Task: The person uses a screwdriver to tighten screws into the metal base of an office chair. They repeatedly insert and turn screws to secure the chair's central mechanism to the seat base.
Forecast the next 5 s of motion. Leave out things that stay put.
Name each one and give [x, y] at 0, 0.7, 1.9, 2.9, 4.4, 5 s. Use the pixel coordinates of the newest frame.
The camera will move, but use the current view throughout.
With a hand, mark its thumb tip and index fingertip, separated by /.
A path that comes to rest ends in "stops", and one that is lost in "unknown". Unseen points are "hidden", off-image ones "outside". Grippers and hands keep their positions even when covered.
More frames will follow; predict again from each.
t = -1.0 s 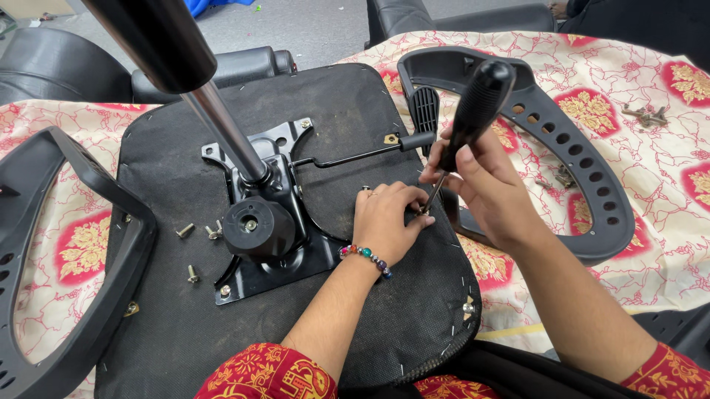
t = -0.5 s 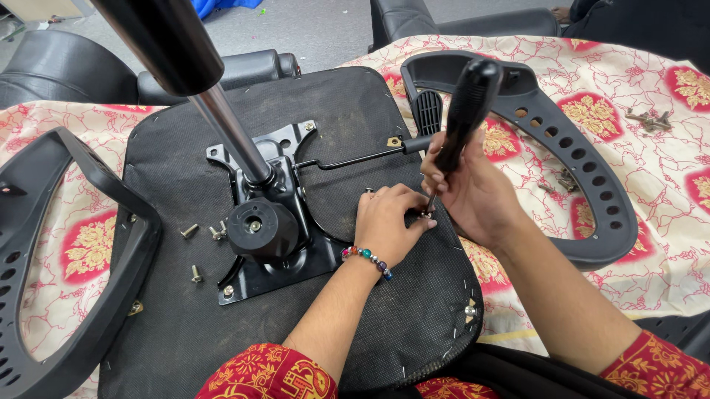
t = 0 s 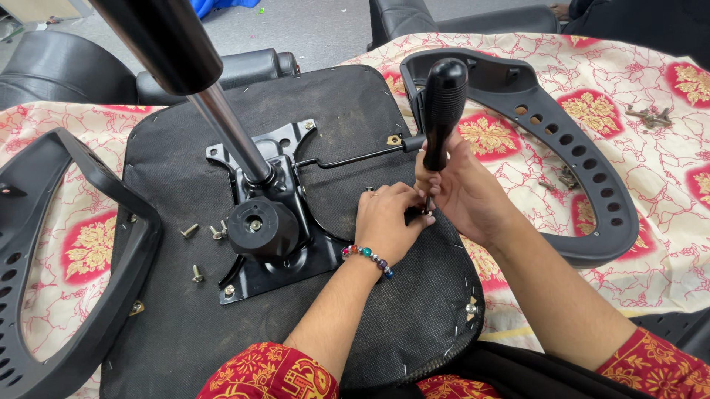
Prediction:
black-handled screwdriver: [439, 131] [448, 131] [456, 123] [450, 202] [429, 206] [429, 202]
left hand: [432, 219]/[423, 203] [430, 220]/[423, 205] [435, 218]/[425, 211] [430, 215]/[435, 201] [418, 223]/[411, 210] [419, 221]/[418, 216]
right hand: [469, 138]/[424, 150] [463, 132]/[413, 159] [452, 168]/[440, 169] [450, 212]/[449, 195] [432, 219]/[437, 202] [428, 217]/[438, 201]

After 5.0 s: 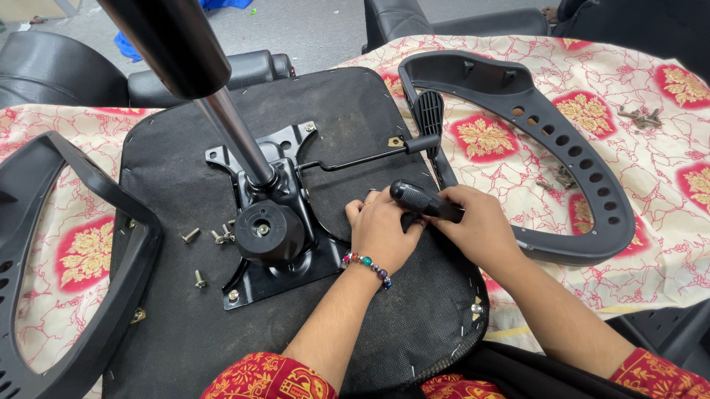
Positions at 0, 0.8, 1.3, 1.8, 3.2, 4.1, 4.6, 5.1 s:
black-handled screwdriver: [430, 204] [474, 138] [485, 137] [449, 148] [447, 159] [463, 156] [468, 158] [483, 152]
left hand: [422, 223]/[420, 219] [431, 220]/[424, 216] [433, 224]/[423, 215] [435, 225]/[420, 219] [438, 225]/[421, 221] [434, 225]/[428, 214] stops
right hand: [430, 219]/[439, 203] [454, 173]/[450, 157] [451, 153]/[469, 125] [428, 175]/[437, 151] [426, 183]/[427, 161] [436, 179]/[440, 147] [440, 180]/[459, 152] [453, 176]/[474, 151]

